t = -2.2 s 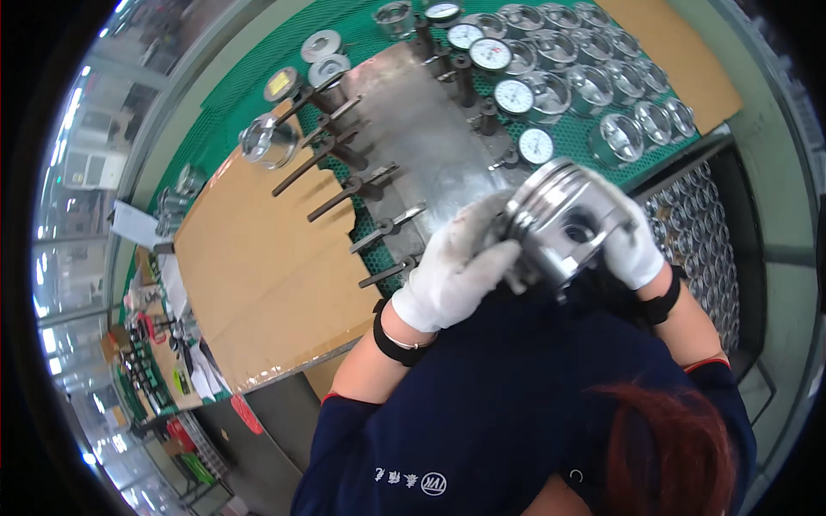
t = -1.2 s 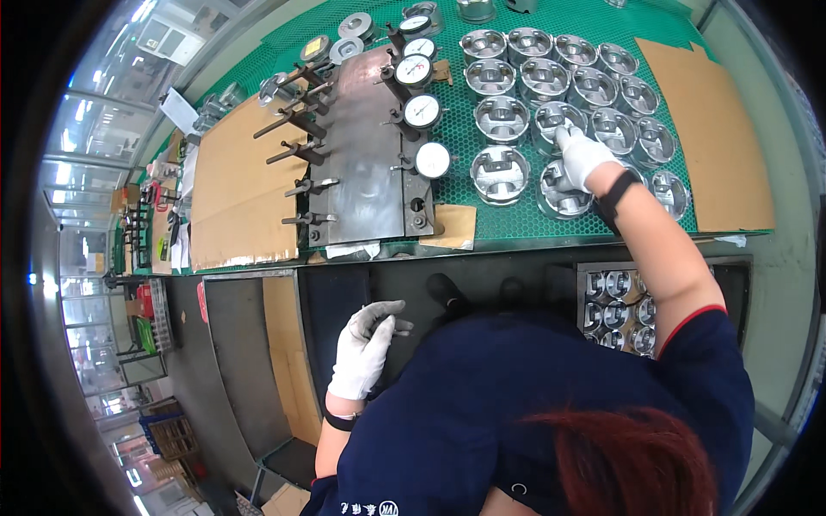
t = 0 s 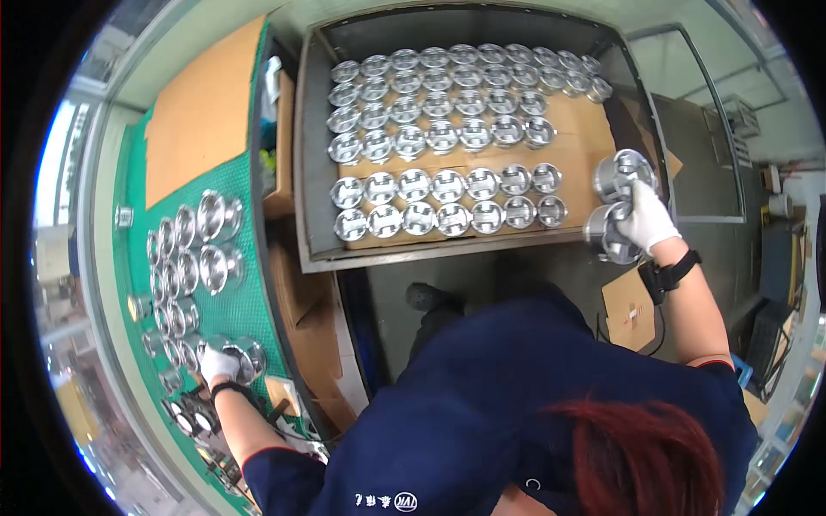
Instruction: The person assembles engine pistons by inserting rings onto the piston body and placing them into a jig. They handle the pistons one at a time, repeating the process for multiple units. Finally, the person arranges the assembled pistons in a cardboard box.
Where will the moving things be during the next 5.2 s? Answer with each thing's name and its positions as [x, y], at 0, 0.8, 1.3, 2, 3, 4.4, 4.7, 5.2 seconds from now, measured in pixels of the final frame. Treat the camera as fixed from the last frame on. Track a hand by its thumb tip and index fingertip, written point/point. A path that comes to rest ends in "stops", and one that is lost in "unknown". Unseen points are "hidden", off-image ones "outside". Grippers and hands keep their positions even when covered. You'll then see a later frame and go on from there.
pair of silver pistons: [619, 204] [629, 139] [597, 115] [588, 114] hidden [592, 113] stops
pair of silver pistons: [232, 359] [599, 109] [562, 114] [571, 107] stops
pair of silver pistons: [219, 243] hidden hidden hidden [196, 228] [636, 179] [616, 136] [605, 129]
pair of silver pistons: [188, 250] hidden hidden hidden [211, 270] [335, 181] [550, 139] [584, 178]
left hand: [231, 351]/[215, 345] [583, 127]/[579, 109] [554, 127]/[552, 115] [561, 156]/[557, 141] [216, 264]/[202, 260] [324, 194]/[295, 167] [547, 160]/[540, 135] [592, 192]/[584, 175]
right hand: [622, 208]/[626, 185] [626, 156]/[624, 144] [594, 129]/[589, 117] [589, 132]/[584, 107] [214, 209]/[191, 209] [632, 173]/[630, 168] [620, 120]/[613, 132] [607, 133]/[605, 121]

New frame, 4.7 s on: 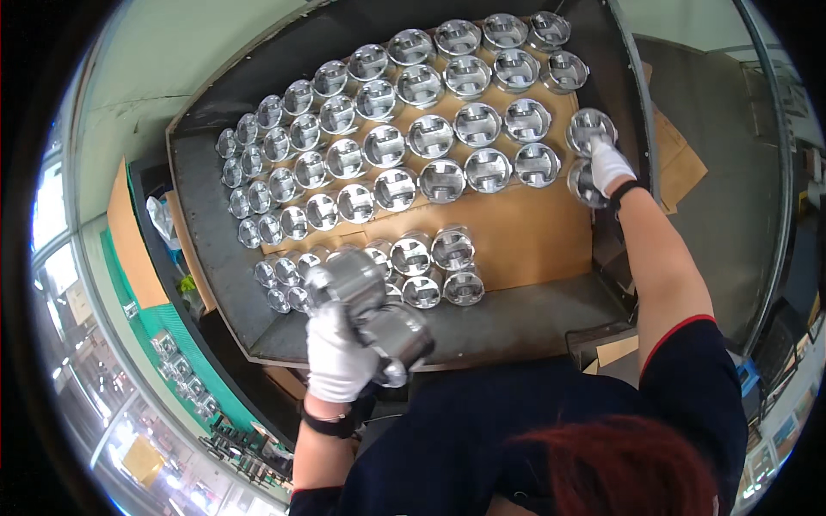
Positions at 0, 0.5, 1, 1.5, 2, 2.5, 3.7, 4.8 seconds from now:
pair of silver pistons: [591, 157] [580, 136] stops
pair of silver pistons: [370, 310] [494, 271] [498, 261] stops
pair of silver pistons: [164, 338] [164, 338] [164, 338] [164, 338] [164, 338] [168, 337] [590, 281] [581, 241]
pair of silver pistons: [180, 357] [180, 357] [180, 357] [180, 357] [180, 357] [182, 357] [181, 358] [542, 252]
left hand: [372, 333]/[357, 304] [506, 288]/[498, 263] [503, 269]/[502, 254] [290, 331]/[271, 315] [175, 359]/[170, 361] [180, 352]/[178, 352] [177, 357]/[161, 351] [544, 258]/[545, 240]
right hand: [599, 134]/[590, 145] [582, 144]/[581, 121] [583, 237]/[595, 202] [525, 236]/[527, 201] [244, 267]/[220, 250] [167, 340]/[163, 343] [592, 282]/[593, 262] [589, 315]/[594, 311]

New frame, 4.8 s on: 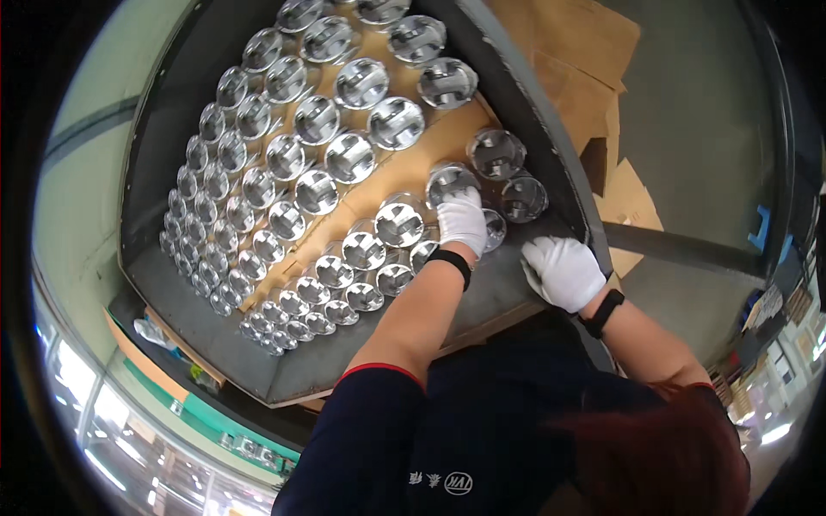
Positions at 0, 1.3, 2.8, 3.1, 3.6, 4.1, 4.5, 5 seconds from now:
large cardboard sheet: hidden [554, 465] [522, 401] [552, 443] [558, 432] [555, 433] [556, 433] [556, 441]
small cardboard piece: hidden hidden [511, 451] [511, 451] [468, 410] [477, 442] [488, 443] [488, 443]
large creased cardboard sheet: hidden hidden [534, 451] [534, 451] [534, 451] [534, 451] [504, 405] [504, 424]
left hand: [472, 212]/[465, 192] [498, 428]/[522, 419] [524, 437]/[526, 437] [525, 441]/[537, 435] [539, 435]/[546, 432] stops
right hand: [532, 267]/[538, 259] [519, 458]/[523, 456] [506, 409]/[501, 400] [533, 448]/[542, 435] [502, 399]/[501, 398] [483, 434]/[467, 422] [484, 386]/[477, 379] [490, 415]/[491, 411]

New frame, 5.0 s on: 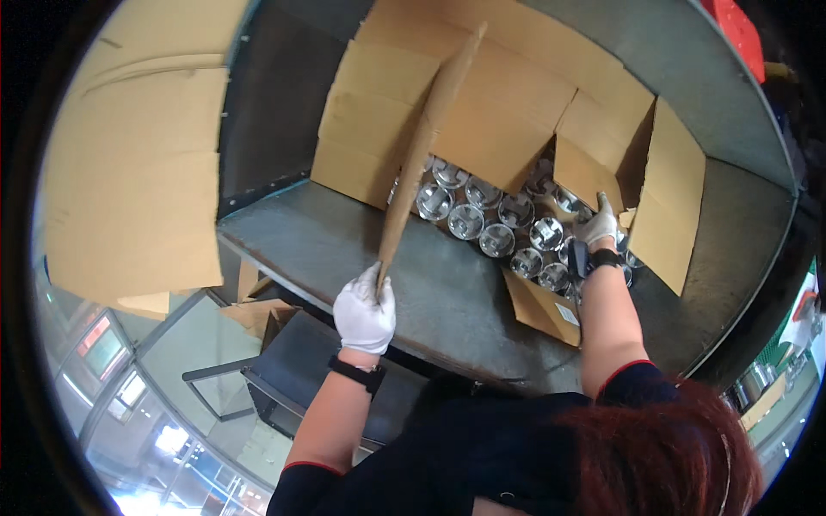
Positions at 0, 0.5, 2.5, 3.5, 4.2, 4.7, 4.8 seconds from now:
large cardboard sheet: [426, 148] [196, 390] outside outside outside stops
large creased cardboard sheet: [604, 152] [632, 275] [308, 490] [337, 436] [337, 424] [348, 410] [351, 416]
left hand: [384, 286]/[377, 270] [245, 421]/[238, 403] outside outside outside stops
right hand: [586, 194]/[577, 194] [625, 294]/[607, 284] [281, 465]/[279, 460] [316, 414]/[317, 410] [313, 403]/[314, 399] [319, 386]/[324, 379] [326, 374]/[332, 368]

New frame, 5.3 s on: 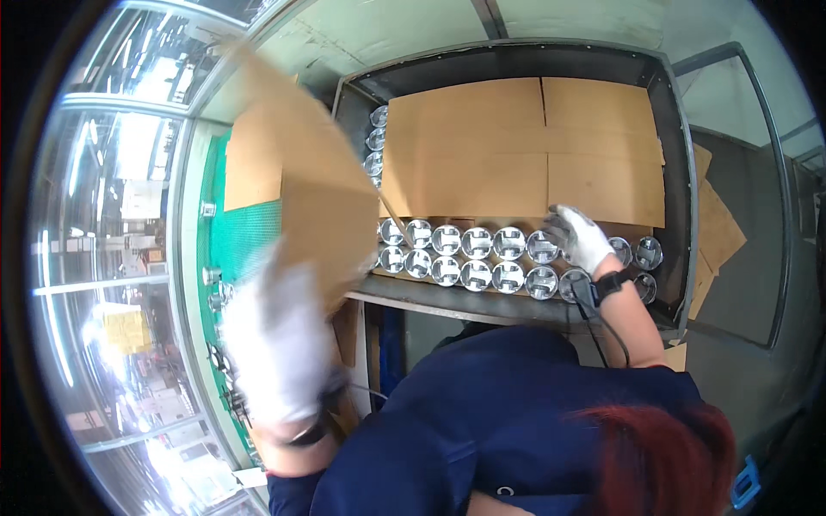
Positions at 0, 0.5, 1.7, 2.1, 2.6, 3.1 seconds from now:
large cardboard sheet: [310, 181] [497, 216] [532, 232] [532, 232] [538, 229] [539, 237]
left hand: [301, 276]/[298, 259] [437, 340]/[432, 325] [394, 305]/[393, 296] [440, 240]/[432, 237] [454, 233]/[440, 228] [451, 246]/[443, 238]
right hand: [567, 209]/[553, 206] [589, 260]/[589, 254] [613, 311]/[625, 303] [589, 320]/[598, 318] [586, 319]/[593, 323] [586, 319]/[592, 324]

